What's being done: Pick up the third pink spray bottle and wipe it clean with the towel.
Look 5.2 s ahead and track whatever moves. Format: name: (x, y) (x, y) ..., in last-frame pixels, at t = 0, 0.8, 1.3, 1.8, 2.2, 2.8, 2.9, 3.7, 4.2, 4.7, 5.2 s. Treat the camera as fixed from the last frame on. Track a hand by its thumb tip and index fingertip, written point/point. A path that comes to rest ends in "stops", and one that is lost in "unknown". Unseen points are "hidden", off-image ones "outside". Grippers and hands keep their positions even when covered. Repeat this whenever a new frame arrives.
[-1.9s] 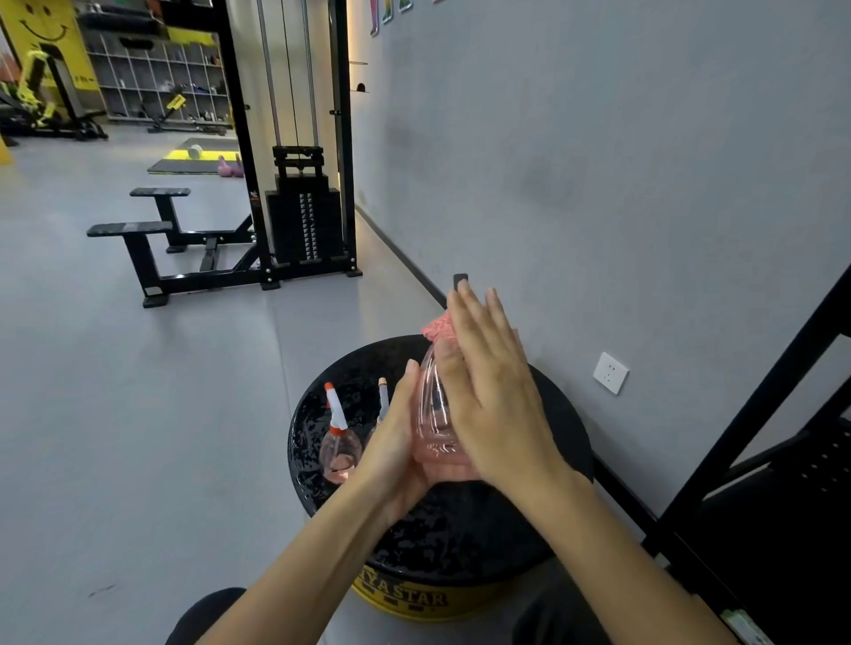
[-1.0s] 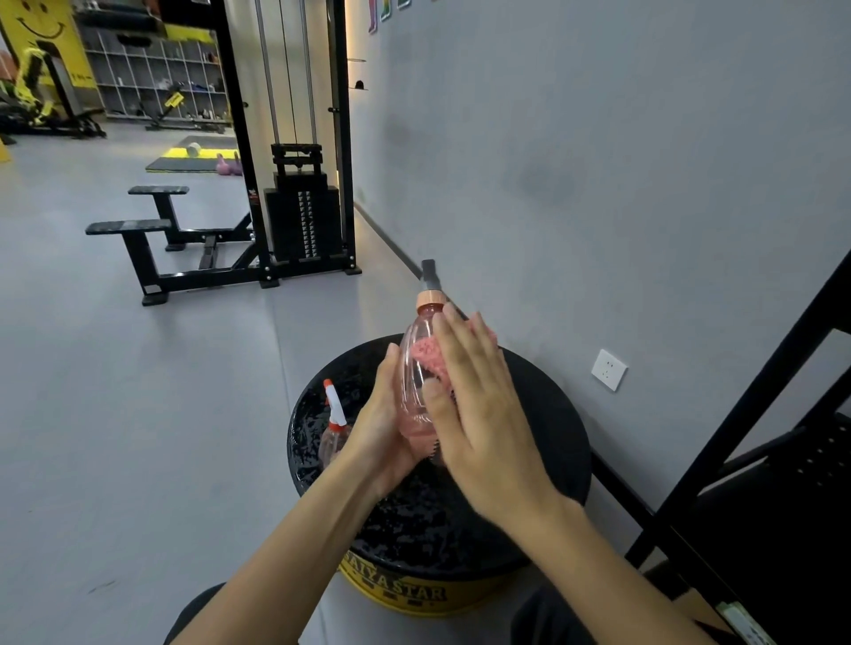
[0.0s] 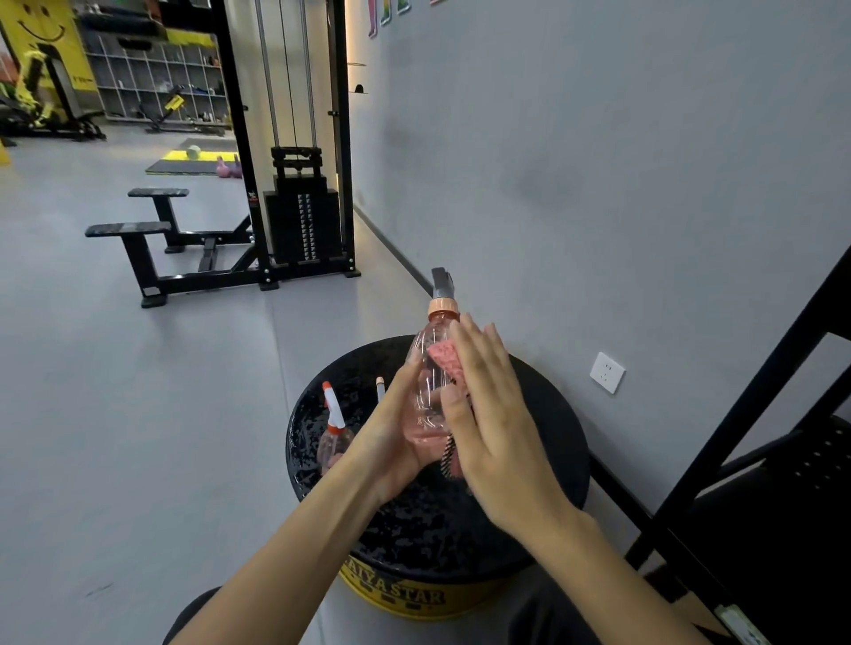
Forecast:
pink spray bottle with grey trigger head: (433, 372) (439, 380) (435, 378) (438, 377) (440, 384) (432, 380) (429, 378) (447, 397) (448, 397) (470, 411) (475, 408)
pink towel: (452, 370) (450, 360) (444, 374) (443, 384) (443, 360) (440, 369) (440, 388) (456, 357) (451, 376) (463, 294) (470, 299)
left hand: (426, 359)/(470, 379) (418, 355)/(470, 358) (413, 359)/(467, 358) (418, 359)/(465, 367) (410, 356)/(464, 353) (410, 358)/(466, 359) (414, 364)/(461, 374) (421, 369)/(480, 371) (421, 370)/(475, 372) (431, 381)/(489, 395) (431, 386)/(501, 397)
right hand: (451, 379)/(456, 316) (432, 362)/(454, 296) (404, 400)/(435, 317) (401, 415)/(427, 332) (421, 363)/(441, 292) (415, 388)/(440, 308) (408, 420)/(431, 336) (451, 349)/(450, 292) (442, 381)/(440, 319) (459, 282)/(454, 250) (448, 303)/(452, 250)

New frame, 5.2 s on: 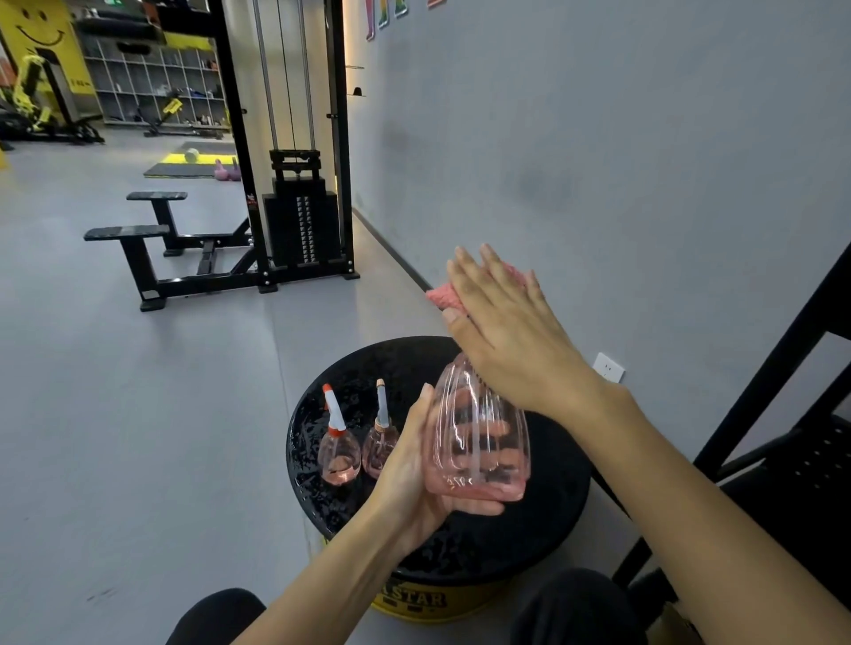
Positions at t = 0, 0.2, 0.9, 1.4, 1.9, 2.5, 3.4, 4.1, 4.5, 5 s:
pink towel: (471, 301) (464, 302) (465, 318) (471, 314) (471, 316) (468, 325) (479, 315) (479, 312) (464, 314) (464, 322)
left hand: (433, 387)/(503, 399) (434, 375)/(497, 395) (479, 419)/(509, 408) (479, 419)/(513, 410) (479, 416)/(516, 409) (487, 418)/(515, 405) (474, 420)/(501, 397) (488, 424)/(524, 418) (483, 419)/(514, 408) (490, 438)/(512, 408)
right hand: (449, 305)/(452, 252) (431, 321)/(441, 260) (437, 328)/(435, 278) (449, 318)/(447, 271) (447, 323)/(447, 273) (439, 334)/(439, 287) (464, 324)/(476, 268) (452, 304)/(468, 257) (434, 312)/(440, 273) (439, 316)/(442, 276)

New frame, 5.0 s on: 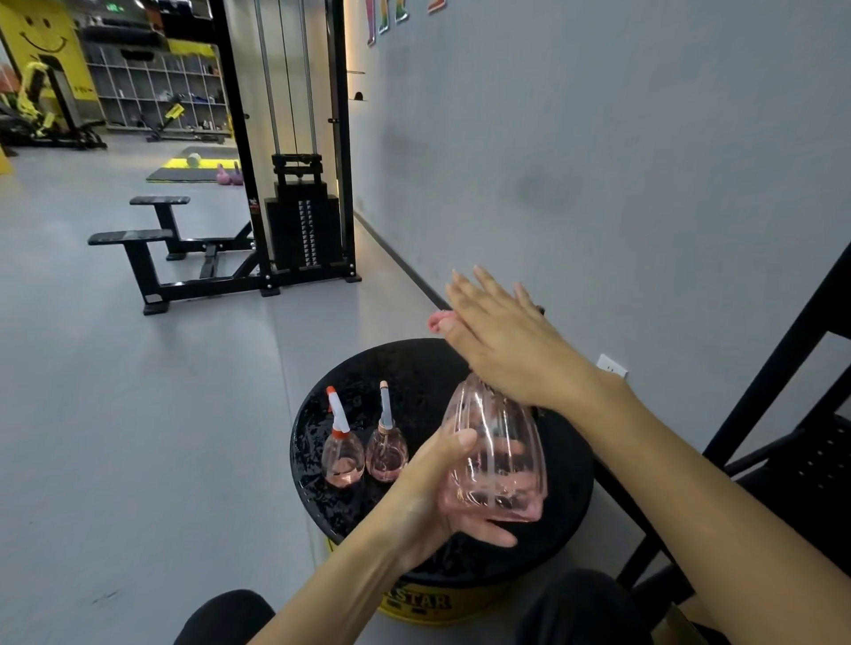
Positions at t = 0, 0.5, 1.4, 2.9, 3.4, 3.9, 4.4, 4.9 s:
pink spray bottle with grey trigger head: (489, 423) (481, 417) (467, 413) (468, 412) (443, 395) (443, 388) (438, 387) (438, 383)
pink towel: (468, 323) (467, 322) (459, 337) (459, 337) (462, 385) (463, 402) (459, 408) (456, 387)
left hand: (496, 437)/(516, 408) (483, 434)/(508, 406) (465, 419)/(493, 399) (474, 421)/(494, 389) (445, 409)/(475, 386) (437, 383)/(471, 389) (426, 388)/(467, 383) (420, 380)/(463, 367)
right hand: (443, 318)/(446, 279) (450, 320)/(445, 278) (446, 343)/(441, 292) (447, 337)/(442, 289) (453, 388)/(463, 317) (448, 415)/(465, 336) (445, 420)/(462, 344) (448, 387)/(461, 315)

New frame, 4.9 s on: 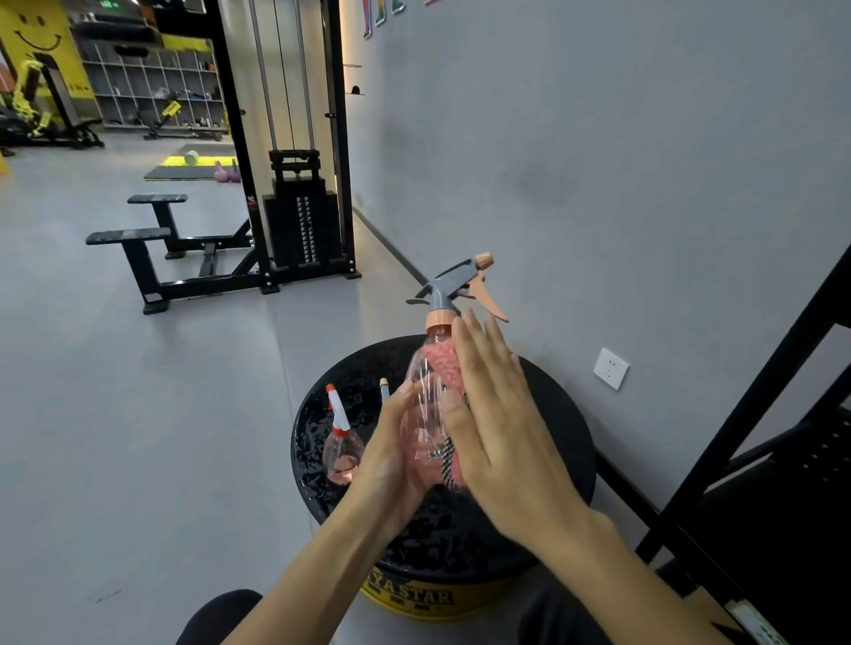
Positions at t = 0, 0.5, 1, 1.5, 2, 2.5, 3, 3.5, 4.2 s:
pink towel: (455, 386) (455, 385) (456, 400) (443, 412) (453, 413) (453, 400) (464, 380) (449, 400) (445, 408)
left hand: (418, 379)/(462, 365) (422, 383)/(461, 365) (434, 389)/(470, 381) (432, 385)/(458, 383) (429, 390)/(467, 391) (422, 389)/(467, 389) (430, 384)/(479, 391) (424, 385)/(463, 381) (415, 384)/(462, 383)
right hand: (446, 385)/(459, 312) (442, 377)/(458, 304) (451, 392)/(459, 322) (435, 415)/(440, 342) (445, 410)/(453, 336) (447, 391)/(449, 322) (454, 358)/(458, 308) (446, 387)/(445, 322) (434, 402)/(440, 333)

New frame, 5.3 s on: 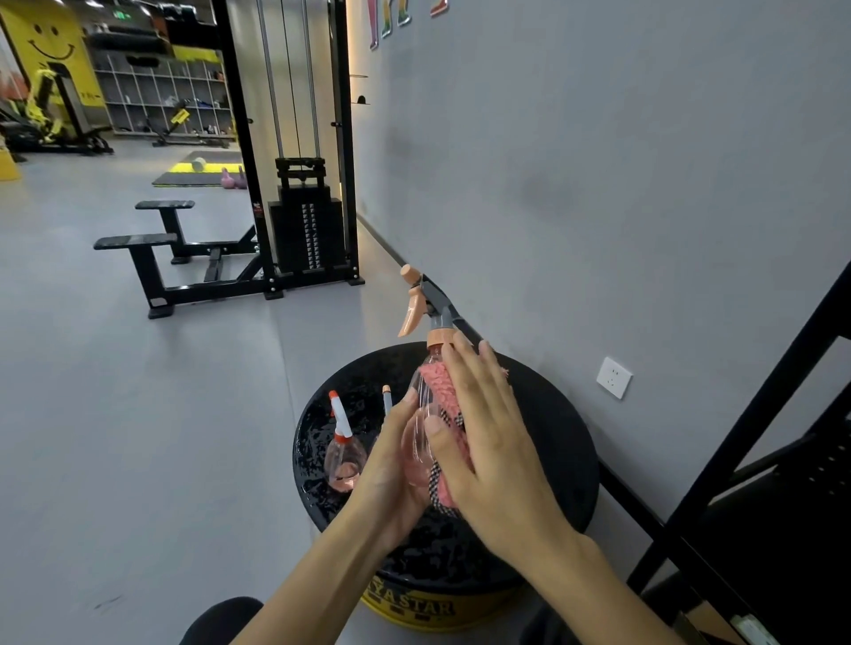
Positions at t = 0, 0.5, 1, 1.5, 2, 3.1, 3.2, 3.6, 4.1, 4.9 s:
pink spray bottle with grey trigger head: (436, 402) (449, 409) (464, 413) (462, 416) (467, 416) (460, 407) (465, 406) (455, 405) (464, 411) (464, 416)
pink towel: (449, 410) (475, 389) (479, 316) (440, 328) (439, 328) (441, 327) (445, 317) (439, 328) (456, 322) (446, 329)
left hand: (423, 388)/(466, 387) (429, 397)/(482, 421) (436, 394)/(487, 418) (433, 400)/(492, 423) (438, 400)/(498, 426) (433, 393)/(488, 413) (438, 386)/(495, 411) (423, 387)/(479, 405) (429, 386)/(492, 414) (428, 391)/(494, 416)
right hand: (431, 407)/(448, 333) (473, 367)/(470, 319) (477, 303)/(477, 257) (412, 345)/(429, 276) (408, 346)/(428, 277) (415, 343)/(432, 282) (427, 321)/(443, 267) (415, 347)/(432, 283) (439, 331)/(456, 272) (419, 342)/(436, 279)

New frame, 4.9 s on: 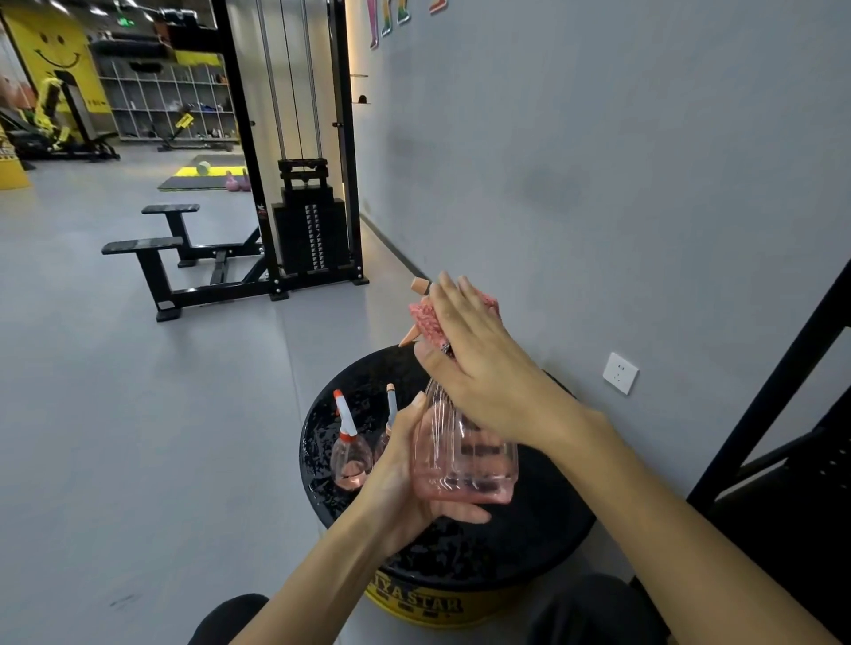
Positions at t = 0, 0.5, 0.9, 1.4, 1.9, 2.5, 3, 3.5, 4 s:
pink spray bottle with grey trigger head: (464, 412) (466, 426) (467, 425) (468, 421) (442, 411) (442, 408) (445, 415) (437, 409) (421, 404)
pink towel: (445, 326) (441, 336) (438, 335) (445, 321) (438, 384) (444, 388) (450, 379) (444, 397) (437, 420)
left hand: (429, 388)/(494, 412) (437, 406)/(485, 404) (434, 404)/(490, 412) (434, 402)/(499, 415) (412, 392)/(468, 387) (416, 391)/(457, 381) (415, 393)/(462, 390) (405, 392)/(457, 389) (390, 379)/(443, 385)
right hand: (418, 339)/(435, 277) (396, 355)/(406, 291) (401, 354)/(415, 291) (418, 322)/(437, 268) (417, 403)/(411, 328) (426, 389)/(423, 324) (437, 366)/(453, 300) (437, 390)/(448, 320) (424, 422)/(432, 347)

